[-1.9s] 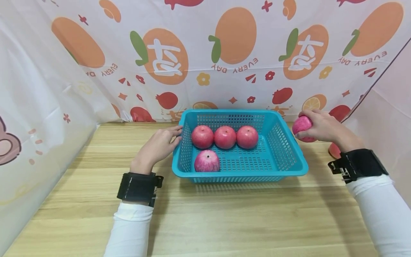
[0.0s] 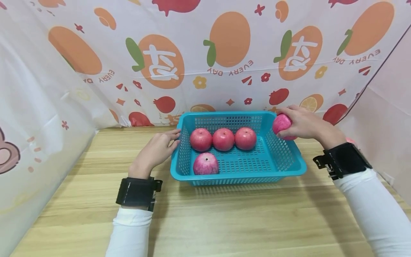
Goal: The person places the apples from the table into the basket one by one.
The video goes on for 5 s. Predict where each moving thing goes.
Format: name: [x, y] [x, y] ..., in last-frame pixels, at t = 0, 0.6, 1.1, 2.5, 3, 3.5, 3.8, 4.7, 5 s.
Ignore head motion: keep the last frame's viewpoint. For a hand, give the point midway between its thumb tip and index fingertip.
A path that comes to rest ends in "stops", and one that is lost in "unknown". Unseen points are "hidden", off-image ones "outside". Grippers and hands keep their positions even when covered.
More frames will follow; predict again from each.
pink-purple apple: [284, 126] [281, 129] [272, 130] [256, 130] [250, 134] [244, 141] [242, 144] [238, 152] [237, 155]
right hand: [267, 125] [264, 129] [256, 131] [240, 133] [233, 136] [227, 144] [224, 147] [219, 154] [218, 158]

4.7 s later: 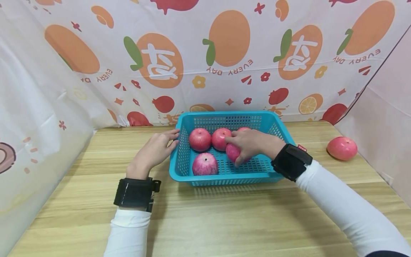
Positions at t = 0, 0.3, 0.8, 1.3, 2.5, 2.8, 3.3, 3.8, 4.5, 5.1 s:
pink-purple apple: [237, 152] [236, 156] [235, 160] stops
right hand: [219, 155] [218, 158] [217, 164] [217, 166] [221, 153] [226, 146] [236, 144] [241, 141] [246, 140] [254, 139]

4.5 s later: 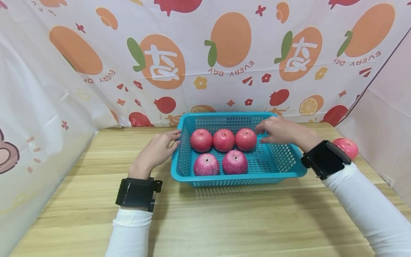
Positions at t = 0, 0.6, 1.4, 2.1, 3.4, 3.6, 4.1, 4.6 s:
right hand: [247, 140] [255, 139] [265, 138] [273, 138] [283, 139] [286, 138] [291, 138] [295, 137]

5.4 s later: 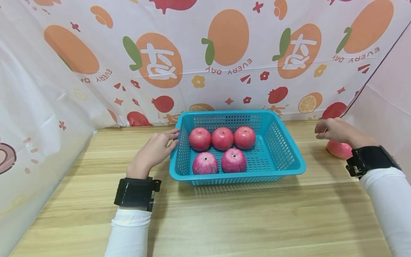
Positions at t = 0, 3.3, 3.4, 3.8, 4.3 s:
red apple: [341, 148] hidden hidden [335, 140] [328, 136]

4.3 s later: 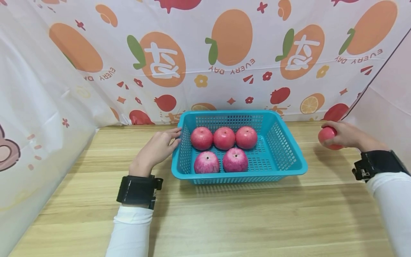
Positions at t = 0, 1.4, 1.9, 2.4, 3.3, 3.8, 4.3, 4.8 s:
red apple: [330, 137] [319, 130] [314, 127] [311, 127] [302, 127] [299, 127] [294, 127] [290, 128]
right hand: [314, 136] [303, 127] [298, 125] [295, 126] [286, 127] [282, 127] [278, 128] [274, 129]

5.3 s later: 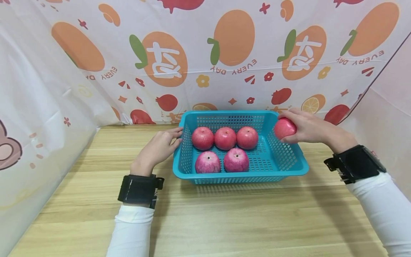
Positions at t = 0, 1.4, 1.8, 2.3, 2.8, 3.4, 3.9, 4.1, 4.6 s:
red apple: [286, 130] [271, 140] [269, 143] [267, 142] [264, 144] [263, 153] [264, 160] stops
right hand: [271, 132] [254, 142] [251, 144] [249, 143] [245, 145] [242, 154] stops

